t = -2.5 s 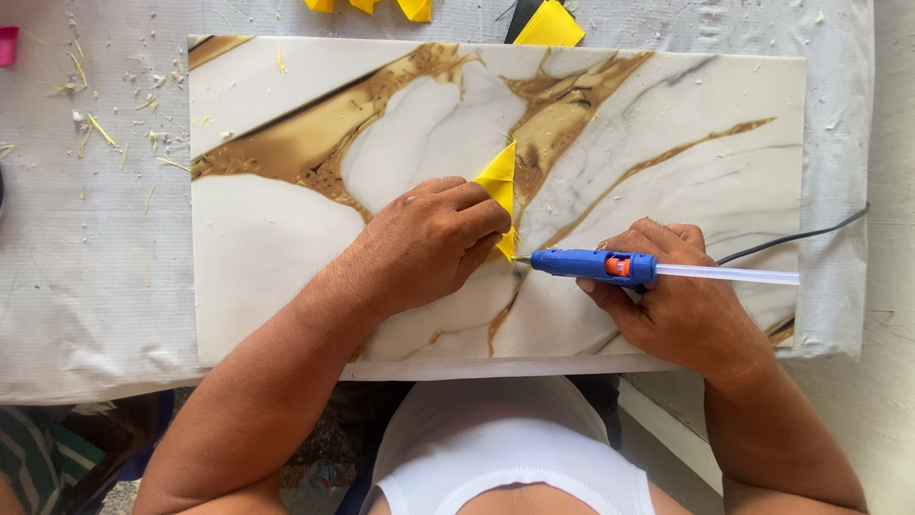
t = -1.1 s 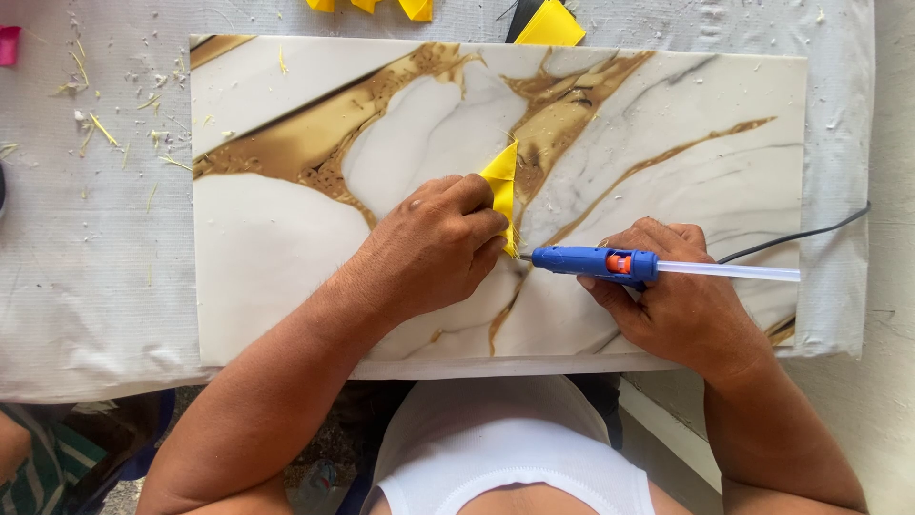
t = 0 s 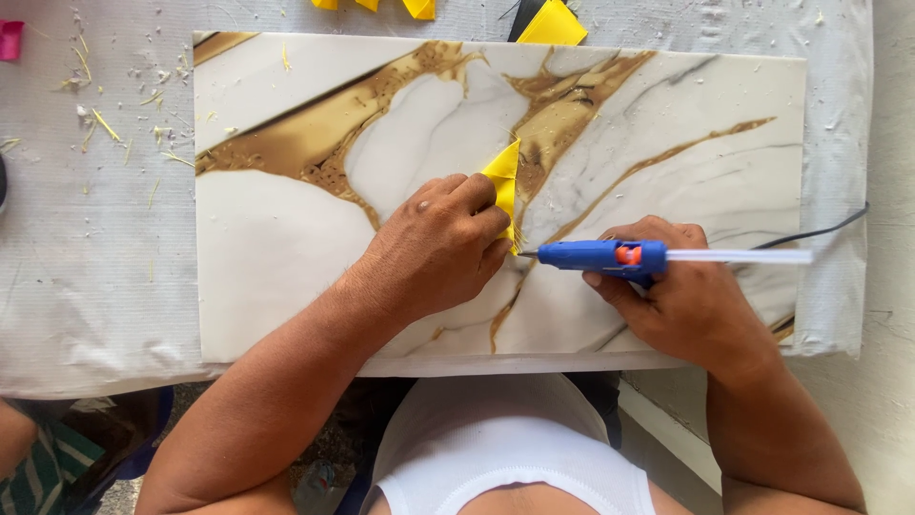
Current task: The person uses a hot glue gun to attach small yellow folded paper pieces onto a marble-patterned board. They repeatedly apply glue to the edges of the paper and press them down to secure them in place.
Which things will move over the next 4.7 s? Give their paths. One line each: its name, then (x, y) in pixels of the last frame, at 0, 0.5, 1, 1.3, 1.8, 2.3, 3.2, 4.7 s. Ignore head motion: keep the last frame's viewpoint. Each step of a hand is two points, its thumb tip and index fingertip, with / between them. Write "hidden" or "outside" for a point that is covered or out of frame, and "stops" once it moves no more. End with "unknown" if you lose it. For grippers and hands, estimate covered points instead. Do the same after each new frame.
blue hot glue gun: (609, 257) (679, 106) (665, 102) stops
left hand: (502, 228)/(480, 243) (503, 229)/(480, 242) (500, 231)/(481, 240) (501, 229)/(488, 236) (496, 235)/(483, 243) (479, 236)/(476, 245) (488, 228)/(476, 243) (496, 226)/(484, 230)
right hand: (594, 278)/(606, 248) (655, 128)/(691, 134) (548, 283)/(575, 192) (483, 300)/(517, 220) (478, 308)/(514, 226) (459, 324)/(511, 227) (465, 329)/(511, 229) (468, 303)/(511, 217)

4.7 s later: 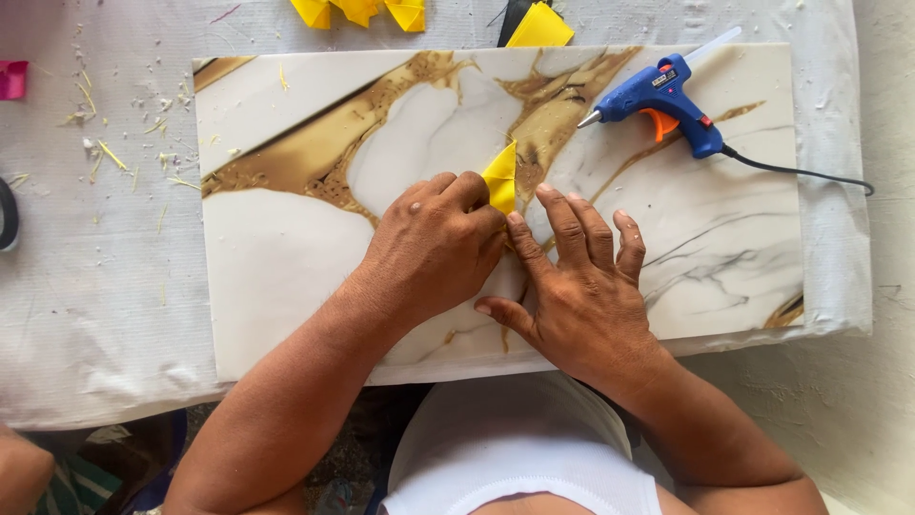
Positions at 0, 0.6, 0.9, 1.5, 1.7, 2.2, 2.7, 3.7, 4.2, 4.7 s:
left hand: (499, 225)/(488, 231) (493, 224)/(482, 235) (497, 225)/(480, 237) (480, 222)/(493, 218) (482, 220)/(489, 213) (483, 185)/(482, 162) (495, 172)/(489, 165) (502, 168)/(510, 131) (482, 168)/(504, 137) (482, 169)/(497, 151)
right hand: (477, 304)/(513, 216) (474, 347)/(516, 215) (497, 332)/(530, 217) (503, 328)/(520, 240) (531, 308)/(555, 210) (658, 237)/(651, 165) (541, 171)/(540, 166) (526, 150)/(524, 138) (626, 136)/(696, 95) (643, 142)/(654, 115)

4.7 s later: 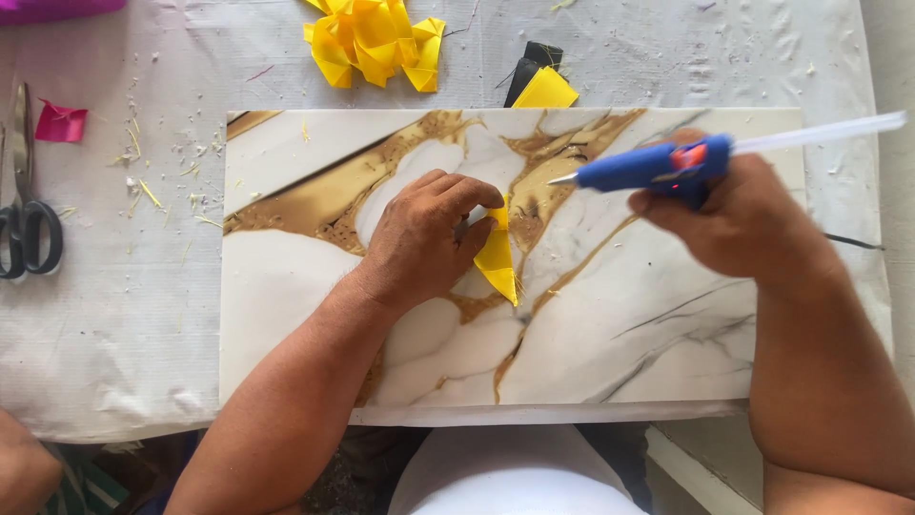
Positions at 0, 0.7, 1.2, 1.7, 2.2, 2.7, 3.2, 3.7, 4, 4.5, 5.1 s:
blue hot glue gun: (661, 166) (589, 211) stops
right hand: (641, 203)/(653, 178) (576, 231)/(591, 222) (570, 230)/(588, 221) (571, 230)/(596, 223) (571, 233)/(593, 225) (572, 236)/(590, 225) (573, 243)/(602, 234) stops

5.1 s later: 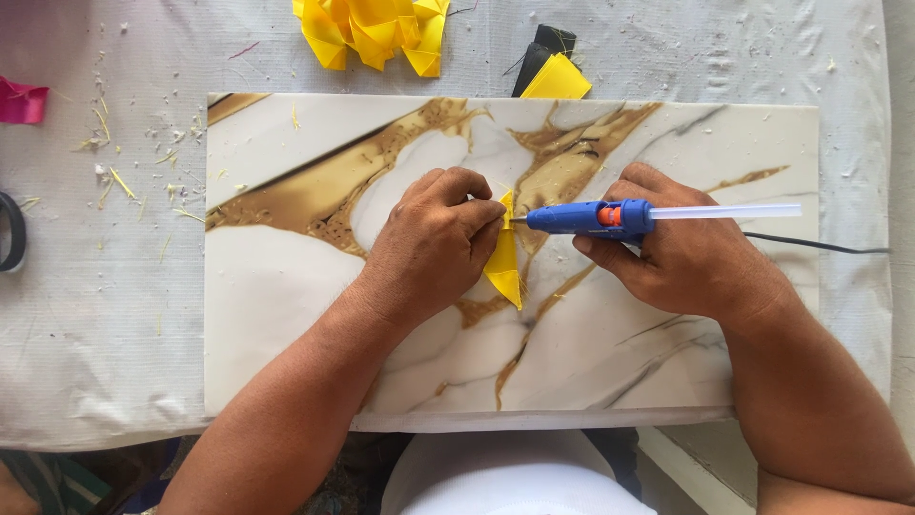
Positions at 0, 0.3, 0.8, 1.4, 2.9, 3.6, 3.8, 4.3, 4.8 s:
blue hot glue gun: (598, 219) (595, 211) (599, 220) (658, 178) (674, 137) stops
left hand: (501, 212)/(501, 215) (500, 212)/(500, 216) (500, 212)/(500, 216) (492, 215)/(500, 203) (496, 217)/(495, 196) (498, 219)/(496, 207) (500, 219)/(497, 194) (494, 218)/(506, 204) (491, 216)/(505, 215)
right hand: (585, 241)/(612, 234) (580, 232)/(610, 228) (585, 242)/(617, 238) (622, 222)/(619, 182) (522, 178)/(520, 180) (513, 203)/(519, 194) (510, 195)/(520, 192) (500, 216)/(506, 213) (541, 213)/(516, 219)

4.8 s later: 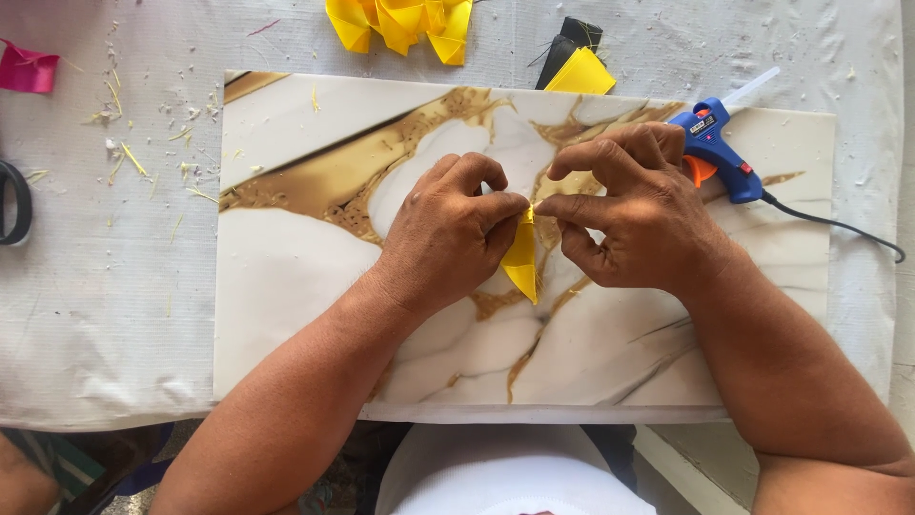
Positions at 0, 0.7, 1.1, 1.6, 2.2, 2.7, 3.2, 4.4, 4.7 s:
left hand: (511, 209)/(526, 209) (518, 210)/(520, 215) (528, 206)/(518, 212) (527, 207)/(516, 213) (510, 229)/(516, 218) (508, 235)/(517, 216) (499, 232)/(517, 213) (503, 231)/(523, 209) (507, 229)/(529, 206)
right hand: (564, 207)/(538, 213) (569, 219)/(545, 226) (570, 223)/(549, 231) (560, 220)/(538, 222) (565, 219)/(535, 215) (557, 221)/(541, 218) (569, 221)/(545, 220) (537, 208)/(538, 205) (548, 210)/(541, 214)

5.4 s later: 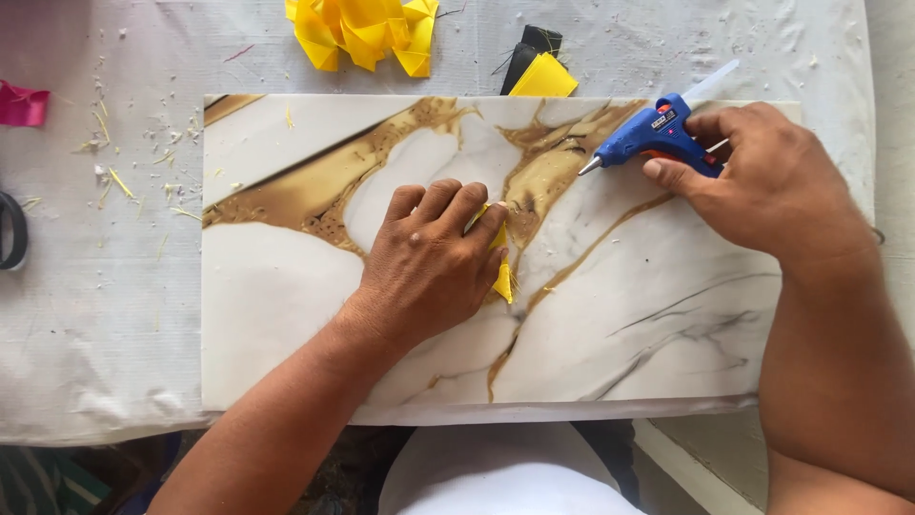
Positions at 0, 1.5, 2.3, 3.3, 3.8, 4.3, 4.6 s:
blue hot glue gun: (658, 132) (604, 256) (589, 256) (587, 250) (588, 257) stops
left hand: (498, 240)/(496, 213) (500, 279)/(487, 281) (495, 271)/(477, 279) stops
right hand: (652, 169)/(686, 133) (591, 285)/(613, 271) (578, 282)/(610, 271) (576, 277)/(608, 264) (577, 281)/(615, 270) stops

